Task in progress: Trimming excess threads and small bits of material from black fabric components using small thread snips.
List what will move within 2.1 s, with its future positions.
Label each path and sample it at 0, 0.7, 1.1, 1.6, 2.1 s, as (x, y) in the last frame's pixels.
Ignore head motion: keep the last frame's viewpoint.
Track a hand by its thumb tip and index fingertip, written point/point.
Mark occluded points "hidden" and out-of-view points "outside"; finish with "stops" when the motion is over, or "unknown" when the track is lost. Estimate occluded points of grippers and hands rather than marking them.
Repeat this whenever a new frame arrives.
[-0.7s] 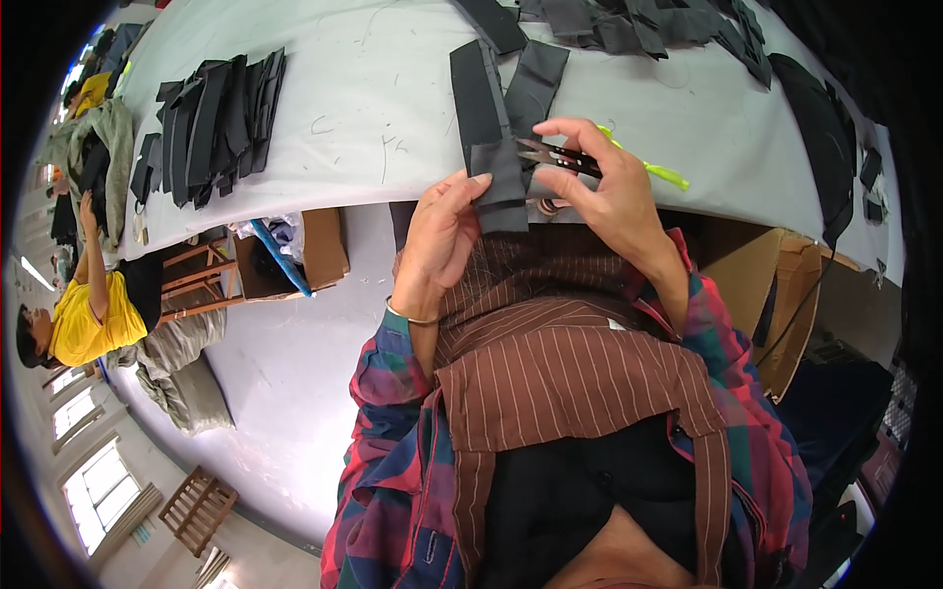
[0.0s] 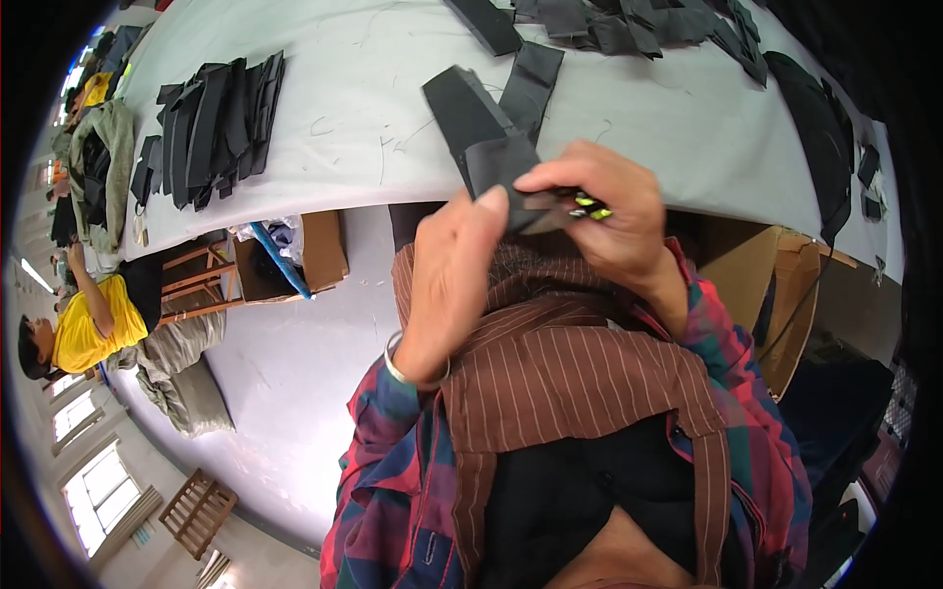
black fabric strip: (486, 147) (488, 252) (492, 254) (489, 258) (488, 249)
thread snips with neon green tag: (563, 205) (556, 162) (524, 178) (535, 186) (491, 146)
left hand: (488, 195)/(499, 222) (465, 190)/(483, 163) (470, 197)/(493, 168) (458, 195)/(472, 171) (459, 183)/(476, 170)
right hand: (532, 209)/(527, 182) (542, 171)/(534, 143) (522, 187)/(523, 166) (520, 207)/(521, 172) (477, 158)/(478, 139)

